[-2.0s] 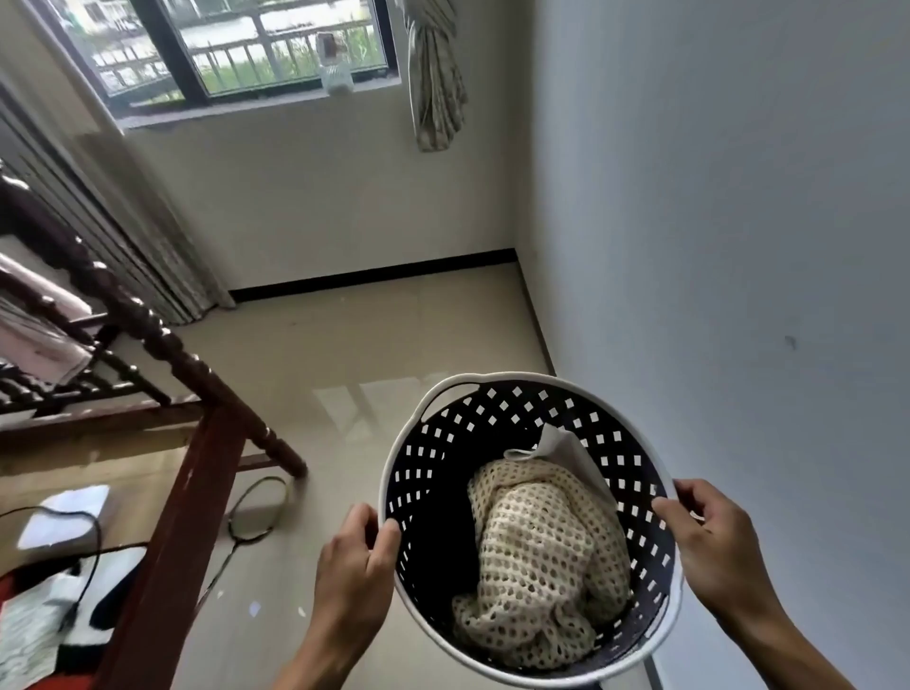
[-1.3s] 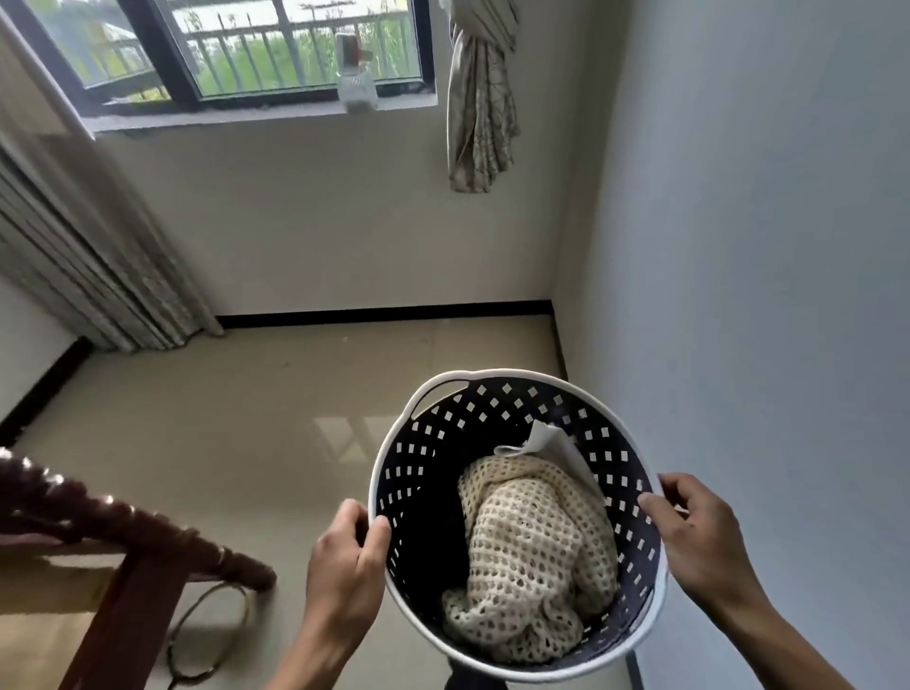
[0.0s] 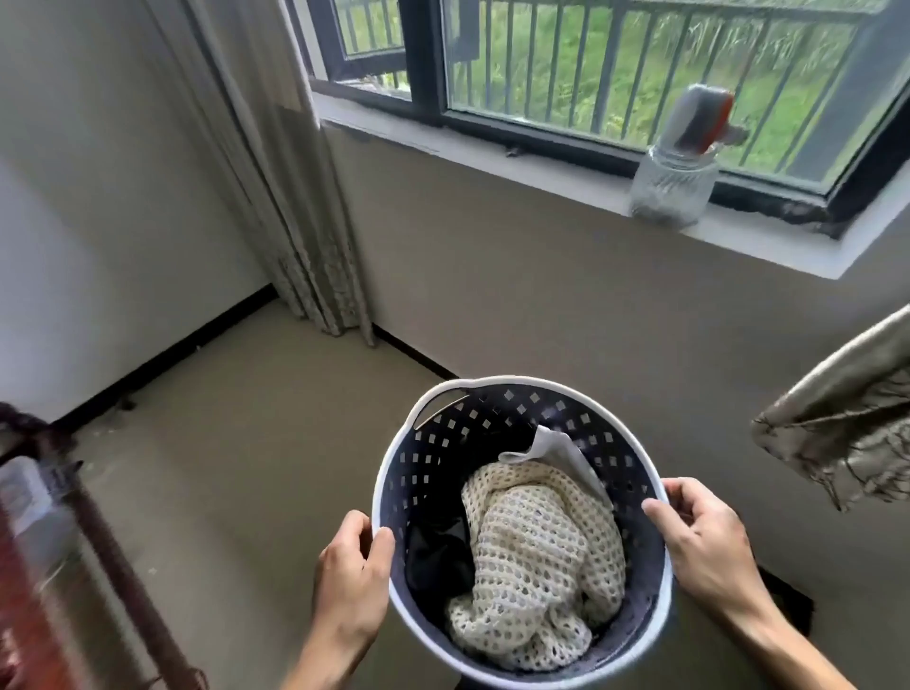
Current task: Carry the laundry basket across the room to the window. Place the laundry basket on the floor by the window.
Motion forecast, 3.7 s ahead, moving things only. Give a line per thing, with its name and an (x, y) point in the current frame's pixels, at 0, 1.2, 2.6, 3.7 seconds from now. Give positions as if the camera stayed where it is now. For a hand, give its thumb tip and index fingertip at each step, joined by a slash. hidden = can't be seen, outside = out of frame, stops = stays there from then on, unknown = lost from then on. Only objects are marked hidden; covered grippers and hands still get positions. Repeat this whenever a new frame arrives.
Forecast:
perforated laundry basket with clothes: (522, 534) (272, 229) (171, 231) (239, 303)
left hand: (380, 521)/(370, 553) (205, 260)/(197, 260) (130, 242)/(124, 244) (214, 319)/(213, 324)
right hand: (642, 506)/(640, 507) (321, 207)/(318, 205) (211, 219)/(216, 223) (267, 293)/(269, 295)

